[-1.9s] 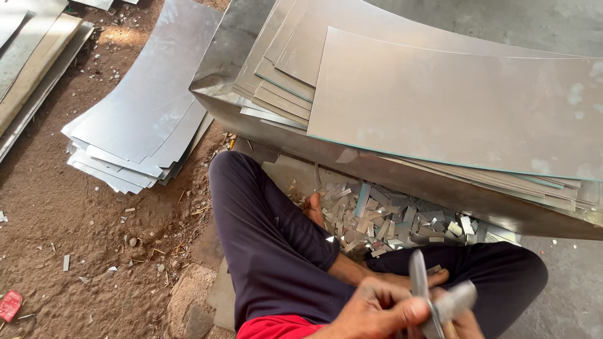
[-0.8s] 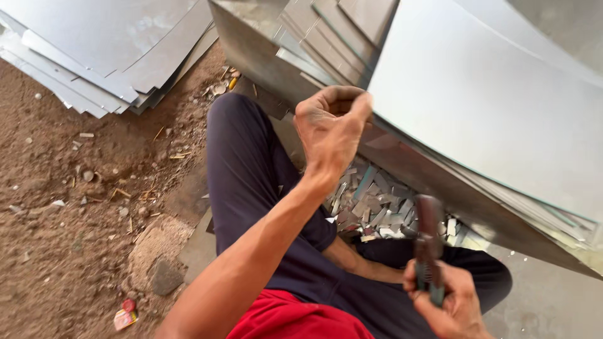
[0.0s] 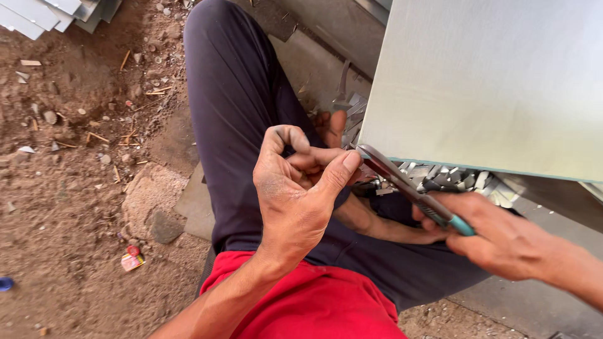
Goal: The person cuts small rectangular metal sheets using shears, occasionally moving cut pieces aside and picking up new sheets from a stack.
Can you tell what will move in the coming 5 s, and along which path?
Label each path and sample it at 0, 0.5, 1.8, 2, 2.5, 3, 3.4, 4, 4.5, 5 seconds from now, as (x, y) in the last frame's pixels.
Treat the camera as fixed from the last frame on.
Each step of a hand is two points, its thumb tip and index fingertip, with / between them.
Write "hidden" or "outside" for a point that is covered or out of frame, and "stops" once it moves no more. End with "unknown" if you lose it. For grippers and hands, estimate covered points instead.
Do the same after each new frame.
teal-handled metal shears: (416, 195) (418, 232) (432, 255) (445, 263) (437, 258) (430, 269) (415, 260) (410, 255) (433, 272) (452, 275)
curved silver metal sheet: (514, 85) (547, 69) (508, 169) (500, 157) (421, 126) (432, 121) (477, 151) (468, 159) (475, 149) (463, 130)
left hand: (348, 156)/(309, 151) outside/(373, 55) (457, 131)/(422, 156) (466, 153)/(432, 182) (493, 215)/(489, 205) (490, 200)/(480, 194) (426, 211)/(424, 159) (421, 212)/(421, 168) (445, 208)/(434, 195) (511, 247)/(507, 240)
right hand: (450, 239)/(417, 217) (430, 279)/(429, 270) (438, 298)/(438, 296) (451, 311)/(439, 295) (409, 298)/(402, 278) (411, 323)/(394, 295) (422, 332)/(399, 273) (408, 305)/(400, 292) (409, 312)/(399, 303) (417, 309)/(418, 268)

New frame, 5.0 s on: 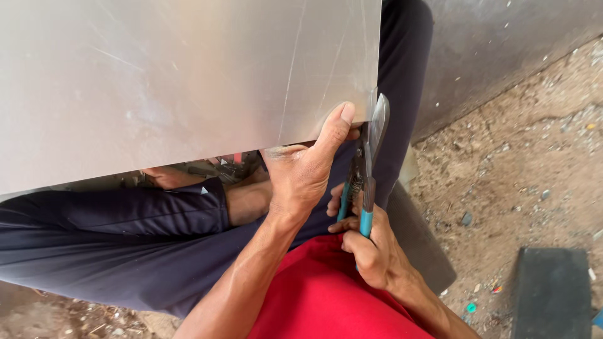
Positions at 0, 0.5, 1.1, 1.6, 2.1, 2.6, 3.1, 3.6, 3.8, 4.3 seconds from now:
teal-handled metal shears: (366, 168) (367, 163) (344, 170) (314, 183) (271, 175) (284, 180) (324, 170) (335, 159) (336, 164) (339, 189)
curved silver metal sheet: (179, 71) (163, 67) (103, 66) (116, 61) (127, 95) (84, 125) (151, 108) (183, 115) (186, 122) (103, 154)
left hand: (345, 112)/(343, 104) (319, 118)/(318, 109) (238, 112)/(243, 94) (76, 187)/(93, 175) (132, 184)/(124, 159) (80, 180)/(144, 195) (264, 129)/(269, 123) (285, 142)/(286, 132) (287, 146)/(291, 138) (186, 196)/(179, 194)
right hand: (351, 238)/(333, 193) (367, 208)/(375, 204) (353, 220)/(351, 219) (336, 232)/(322, 225) (300, 231)/(284, 218) (322, 224)/(303, 216) (330, 242)/(303, 196) (329, 228)/(312, 203) (323, 221)/(311, 212) (352, 236)/(346, 234)

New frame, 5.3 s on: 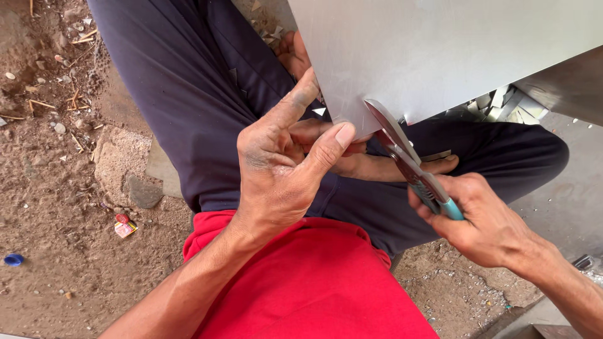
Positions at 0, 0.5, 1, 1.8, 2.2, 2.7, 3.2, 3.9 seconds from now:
teal-handled metal shears: (412, 165) (403, 187) (409, 188) (453, 217) (447, 209) (431, 210) (426, 212) (394, 214)
curved silver metal sheet: (429, 42) (447, 65) (461, 70) outside (458, 29) (468, 55) (447, 57) (559, 117)
left hand: (343, 132)/(320, 64) (393, 140)/(374, 81) (394, 143)/(393, 97) (399, 99)/(402, 91) (494, 170)/(494, 161) (508, 173)/(495, 152) (494, 170)/(479, 156) (387, 170)/(370, 138)
right hand: (433, 220)/(419, 203) (390, 264)/(372, 213) (399, 257)/(388, 231) (413, 259)/(406, 246) (414, 266)/(406, 223) (401, 261)/(395, 241) (401, 264)/(391, 251) (407, 282)/(388, 247)

